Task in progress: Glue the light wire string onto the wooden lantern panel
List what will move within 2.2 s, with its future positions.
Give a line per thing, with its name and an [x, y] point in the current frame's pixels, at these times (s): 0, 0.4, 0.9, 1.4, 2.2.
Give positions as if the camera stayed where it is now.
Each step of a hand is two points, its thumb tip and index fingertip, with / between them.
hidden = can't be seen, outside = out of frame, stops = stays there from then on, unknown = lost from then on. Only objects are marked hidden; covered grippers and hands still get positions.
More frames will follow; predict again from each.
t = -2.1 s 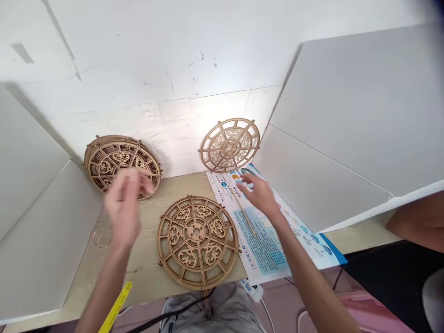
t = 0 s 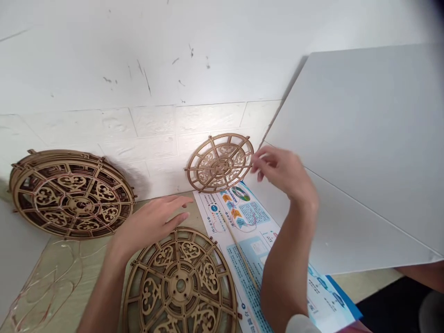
red and white light wire string: [253, 185] [246, 185] [275, 144] [220, 207] [136, 167]
left hand: [189, 213]/[193, 203] [186, 213]/[191, 205] [182, 217]/[187, 209] [212, 204]/[206, 175] [83, 186]/[93, 174]
right hand: [250, 157]/[253, 162] [248, 169]/[251, 168] [306, 133]/[303, 138] [213, 180]/[214, 186] [208, 182]/[209, 191]

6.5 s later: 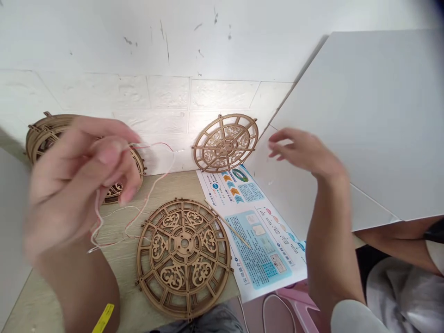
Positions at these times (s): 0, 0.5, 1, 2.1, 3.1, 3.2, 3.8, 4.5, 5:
red and white light wire string: [121, 176] [183, 172] [191, 157] [200, 166] [200, 171] [199, 172] [197, 162] [157, 161] [153, 160]
left hand: [107, 153]/[124, 138] [171, 166]/[178, 141] [177, 160]/[186, 141] [195, 161]/[194, 149] [189, 164]/[184, 178] [190, 166]/[183, 181] [186, 162]/[191, 171] [129, 128]/[128, 162] [111, 129]/[114, 164]
right hand: [269, 145]/[272, 146] [201, 148]/[219, 170] [199, 160]/[212, 180] [201, 169]/[206, 176] [223, 180]/[223, 182] [220, 184]/[216, 182] [208, 172]/[209, 172] [183, 188]/[168, 170] [191, 172]/[190, 164]

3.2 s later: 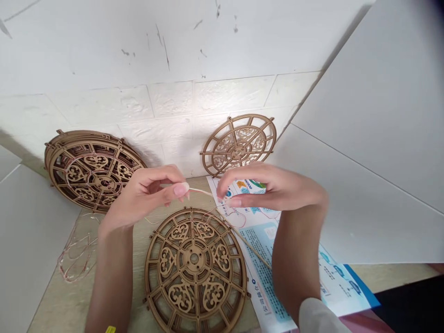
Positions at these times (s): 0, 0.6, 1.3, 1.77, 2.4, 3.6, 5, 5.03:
red and white light wire string: [201, 191] [194, 187] [150, 186] [146, 184] [147, 179] [151, 159] [139, 185] [139, 185]
left hand: [189, 187]/[185, 200] [182, 186]/[190, 195] [111, 156]/[118, 188] [88, 161]/[104, 190] [97, 152]/[106, 171] [106, 154]/[103, 163] [113, 200]/[117, 199] [114, 201]/[117, 201]
right hand: [227, 206]/[223, 202] [205, 205]/[208, 201] [180, 215]/[165, 192] [190, 195]/[191, 182] [192, 182]/[189, 186] [197, 167]/[198, 173] [195, 204]/[187, 199] [196, 203]/[191, 200]

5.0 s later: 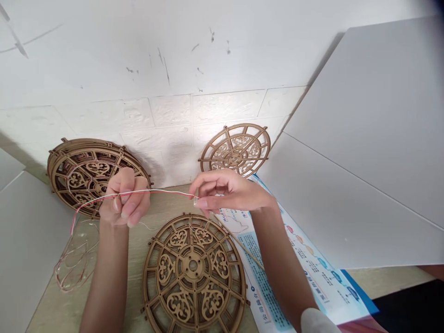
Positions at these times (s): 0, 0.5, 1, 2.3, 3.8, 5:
red and white light wire string: [142, 191] [142, 192] [128, 199] [133, 221] [177, 181] [192, 192]
left hand: [120, 205]/[122, 205] [127, 206]/[131, 211] [116, 214]/[115, 222] [62, 201]/[102, 219] [137, 160]/[150, 180] [188, 196]/[191, 198]
right hand: [195, 208]/[191, 204] [198, 183]/[192, 193] [206, 174]/[199, 174] [179, 221]/[185, 231] [201, 190]/[206, 198] [207, 191]/[197, 189]

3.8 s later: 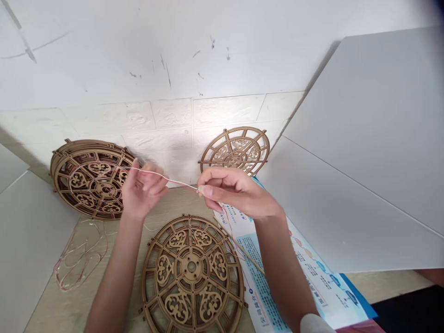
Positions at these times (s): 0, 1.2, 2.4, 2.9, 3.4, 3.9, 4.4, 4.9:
red and white light wire string: [177, 182] [191, 193] [140, 186] [142, 183] [153, 188] [186, 206] [191, 208] [193, 209]
left hand: [138, 161]/[150, 180] [187, 197]/[190, 199] [84, 182]/[92, 184] [91, 187]/[97, 191] unknown
right hand: [200, 191]/[204, 199] [205, 192]/[196, 190] [160, 195]/[168, 186] [176, 188]/[177, 193] [194, 188]/[196, 195] [207, 200]/[208, 203] [201, 216]/[206, 204] [201, 218]/[206, 197]

